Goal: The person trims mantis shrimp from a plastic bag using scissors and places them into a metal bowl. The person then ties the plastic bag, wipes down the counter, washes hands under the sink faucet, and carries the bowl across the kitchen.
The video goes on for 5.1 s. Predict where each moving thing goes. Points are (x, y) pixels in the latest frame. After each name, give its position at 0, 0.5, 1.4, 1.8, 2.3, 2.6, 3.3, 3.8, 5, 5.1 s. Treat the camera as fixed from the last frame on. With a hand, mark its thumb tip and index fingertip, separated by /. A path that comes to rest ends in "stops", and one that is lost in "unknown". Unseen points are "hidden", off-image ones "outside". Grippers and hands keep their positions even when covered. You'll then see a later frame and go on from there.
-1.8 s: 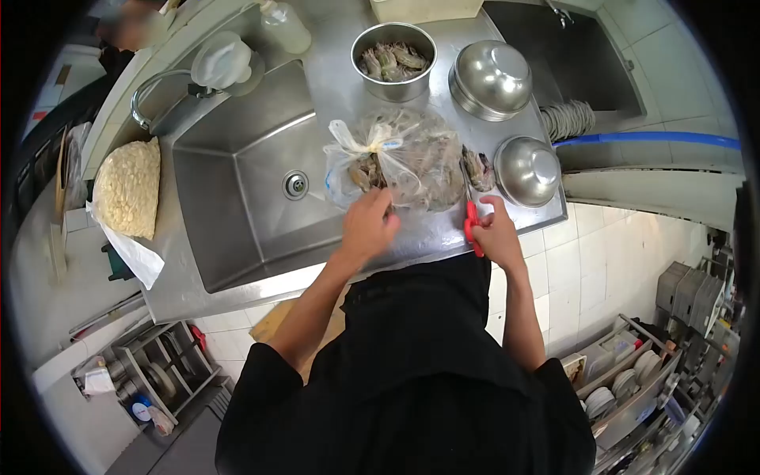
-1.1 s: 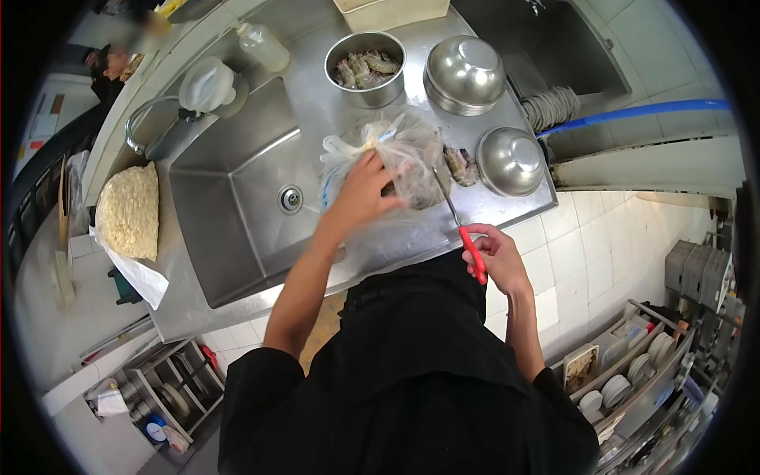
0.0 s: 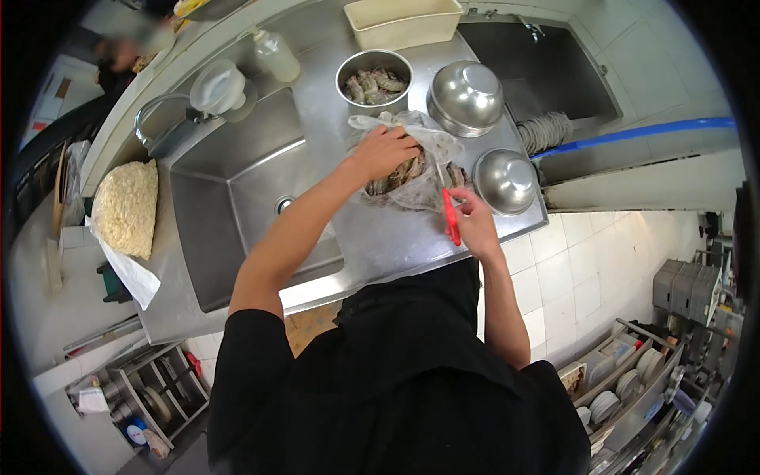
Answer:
red-handled scissors: (446, 196) (439, 220) (438, 222) (440, 217) (448, 226) (449, 234) (461, 219) (470, 220) (410, 239) (410, 240)
clear plastic bag of shrimp: (404, 163) (388, 171) stops
raw shrimp: hidden (369, 187) (383, 159) (402, 171) (408, 177) (412, 181) (392, 180) (396, 182) (379, 170) (381, 170)
left hand: (397, 157)/(418, 157) (359, 203)/(362, 184) (387, 168)/(385, 153) (405, 179)/(405, 161) unknown
right hand: (445, 207)/(447, 194) (451, 245)/(446, 218) (431, 243)/(428, 228) (432, 244)/(431, 220) (439, 252)/(439, 230) (441, 256)/(440, 243) (462, 249)/(476, 222) (474, 250)/(489, 225) (397, 271)/(408, 256) (395, 273)/(411, 259)

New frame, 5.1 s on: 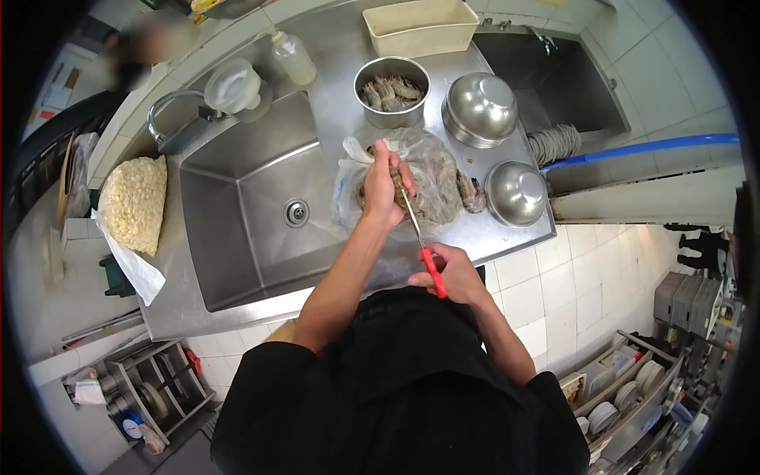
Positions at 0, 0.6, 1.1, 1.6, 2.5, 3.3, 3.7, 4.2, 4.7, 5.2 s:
red-handled scissors: (424, 248) (422, 244) (425, 241) (475, 257) (510, 252) (450, 219) (418, 261) (452, 230) (446, 250) (442, 268)
raw shrimp: (397, 178) (395, 164) (398, 162) (417, 69) (391, 86) stops
small clump of shrimp pieces: (471, 194) (471, 194) (471, 194) (471, 194) (388, 157) (411, 171) (344, 227) hidden hidden hidden
left hand: (375, 142)/(394, 167) (370, 140)/(402, 168) (380, 144)/(407, 178) (436, 70)/(405, 90) (397, 169)/(390, 142) (412, 183)/(419, 157) (357, 216)/(357, 209) (386, 177)/(387, 152) (407, 264)/(410, 251) (406, 181)/(431, 179)
right hand: (409, 280)/(424, 267) (401, 279)/(419, 261) (408, 276)/(422, 259) (457, 288)/(464, 276) (490, 274)/(496, 270) (434, 251)/(445, 232) (412, 282)/(422, 278) (437, 244)/(441, 242) (431, 267)/(439, 264) (432, 296)/(447, 289)

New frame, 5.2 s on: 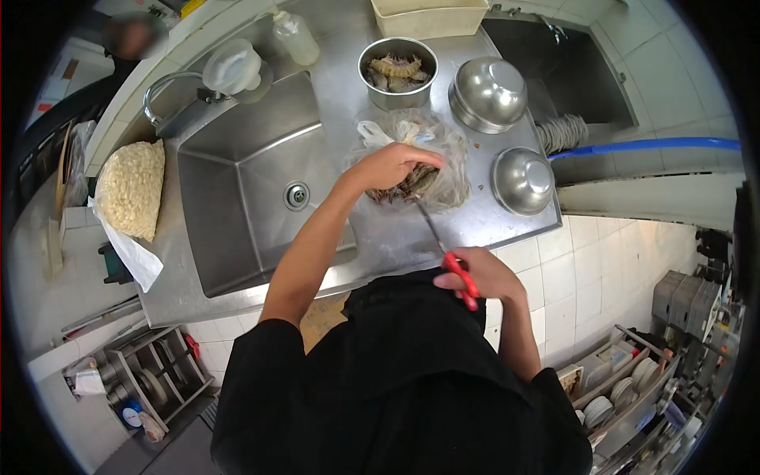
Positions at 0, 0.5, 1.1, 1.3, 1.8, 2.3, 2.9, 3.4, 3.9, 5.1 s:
red-handled scissors: (448, 255) (452, 223) (453, 224) (452, 225) (454, 254) (482, 215) (490, 218) (463, 217) (453, 219) (493, 228)
clear plastic bag of shrimp: (410, 160) (411, 163) (413, 163) (415, 159) (411, 161) (411, 169) (394, 172) stops
raw shrimp: hidden hidden hidden hidden hidden hidden (370, 173) (409, 156) (418, 175) (424, 171)
left hand: (411, 164)/(437, 162) (432, 200)/(432, 182) (382, 164)/(384, 162) (359, 129)/(360, 123) (412, 190)/(404, 168) (417, 228)/(417, 192) (364, 192)/(371, 158) (411, 167)/(408, 145) (422, 186)/(425, 166) (428, 184)/(437, 167)
right hand: (437, 284)/(452, 277) (452, 220)/(438, 232) (442, 231)/(437, 237) (443, 234)/(437, 238) (444, 285)/(452, 265) (464, 224)/(481, 218) (473, 250)/(488, 232) (440, 235)/(446, 229) (438, 242)/(440, 231) (490, 262)/(506, 230)

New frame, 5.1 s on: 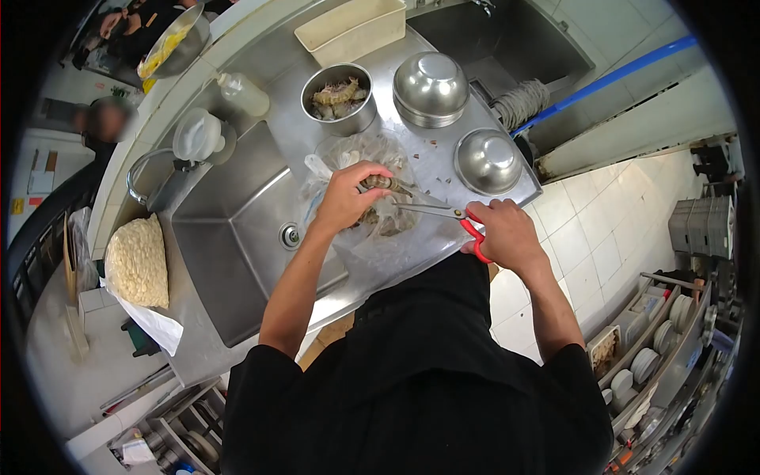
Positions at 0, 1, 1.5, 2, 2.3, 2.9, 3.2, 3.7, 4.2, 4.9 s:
red-handled scissors: (461, 216) (420, 238) (416, 240) (413, 239) (409, 234) (468, 208) (475, 214) (485, 203) (504, 211) (396, 262)
raw shrimp: (379, 183) (380, 175) (376, 172) (369, 164) (367, 163) (344, 81) (336, 93) stops
left hand: (385, 194)/(388, 175) (362, 146)/(379, 161) (355, 147)/(371, 161) (336, 146)/(369, 161) (337, 149)/(374, 167) (343, 57)/(335, 78) (312, 64)/(306, 62) (435, 153)/(434, 150) (349, 205)/(362, 190) (364, 189)/(397, 189)
right hand: (466, 250)/(474, 214) (409, 273)/(428, 248) (404, 274)/(427, 257) (400, 277)/(423, 255) (395, 274)/(421, 254) (448, 239)/(460, 228) (456, 241)/(468, 233) (464, 232)/(476, 223) (483, 237)/(497, 229) (392, 283)/(413, 292)

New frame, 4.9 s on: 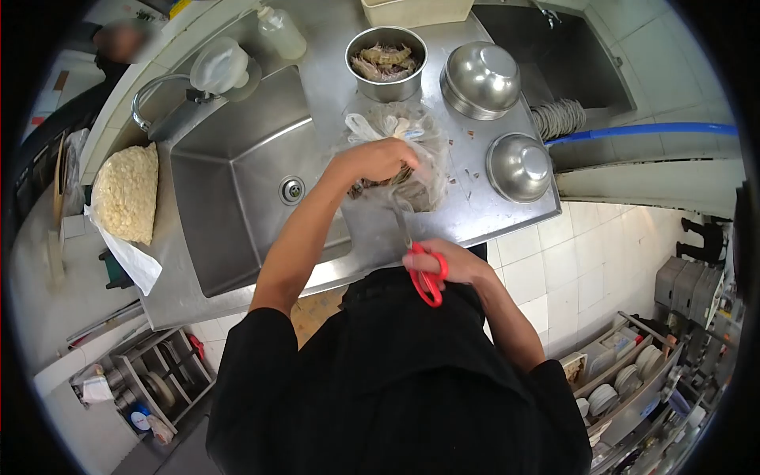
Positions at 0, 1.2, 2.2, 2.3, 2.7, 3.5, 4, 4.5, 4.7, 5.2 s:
red-handled scissors: (413, 247) (432, 229) (468, 231) (464, 233) (435, 205) (450, 212) (471, 222) (489, 219) (481, 221) (395, 224)
raw shrimp: hidden hidden (403, 194) (391, 184) (389, 162) (404, 169) (407, 161) (385, 61) stops
left hand: (392, 161)/(427, 170) (403, 237)/(425, 215) (397, 207)/(394, 195) (387, 202)/(386, 192) (390, 183)/(393, 158) (406, 179)/(406, 162) (409, 172)/(411, 153) (358, 80)/(368, 72) (367, 168)/(376, 159) (344, 171)/(340, 153)
right hand: (405, 269)/(422, 281) (421, 241)/(438, 253) (456, 257)/(477, 251) (454, 264)/(470, 252) (423, 239)/(428, 220) (434, 244)/(439, 226) (455, 240)/(459, 240) (470, 235)/(477, 236) (463, 241)/(471, 240) (388, 253)/(410, 245)

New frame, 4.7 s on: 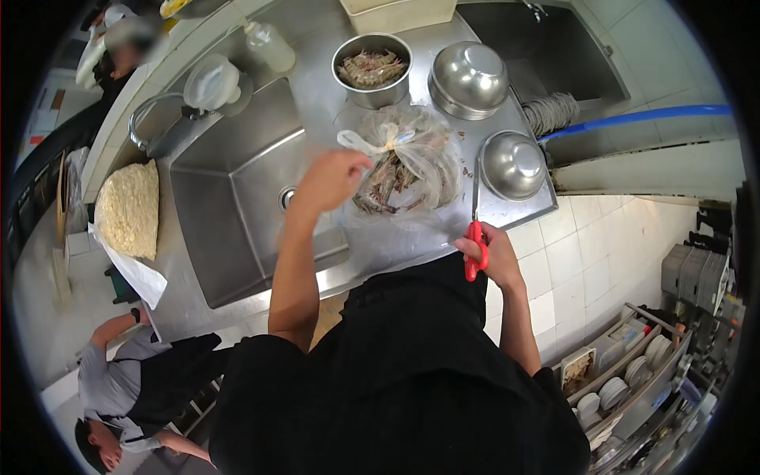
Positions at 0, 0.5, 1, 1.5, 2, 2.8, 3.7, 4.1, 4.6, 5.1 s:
red-handled scissors: (474, 222) (389, 229) (400, 230) (410, 239) (421, 230) (429, 220) (469, 220) (456, 210) (462, 213) (442, 222)
raw shrimp: hidden hidden hidden (364, 193) (372, 196) (385, 181) (394, 175) (383, 179) (394, 188) (399, 157)
left hand: (358, 176)/(367, 166) (337, 180)/(332, 163) (362, 204)/(373, 188) (348, 201)/(360, 184) (369, 209)/(367, 177) (380, 190)/(377, 170) (385, 182)/(388, 163) (382, 186)/(391, 168) (391, 194)/(406, 180) (368, 166)/(385, 163)
right hand: (457, 242)/(465, 241) (383, 258)/(405, 249) (390, 238)/(398, 257) (397, 257)/(411, 260) (415, 270)/(411, 248) (417, 251)/(420, 236) (455, 248)/(472, 225) (458, 245)/(468, 206) (473, 242)/(478, 210) (429, 262)/(447, 224)

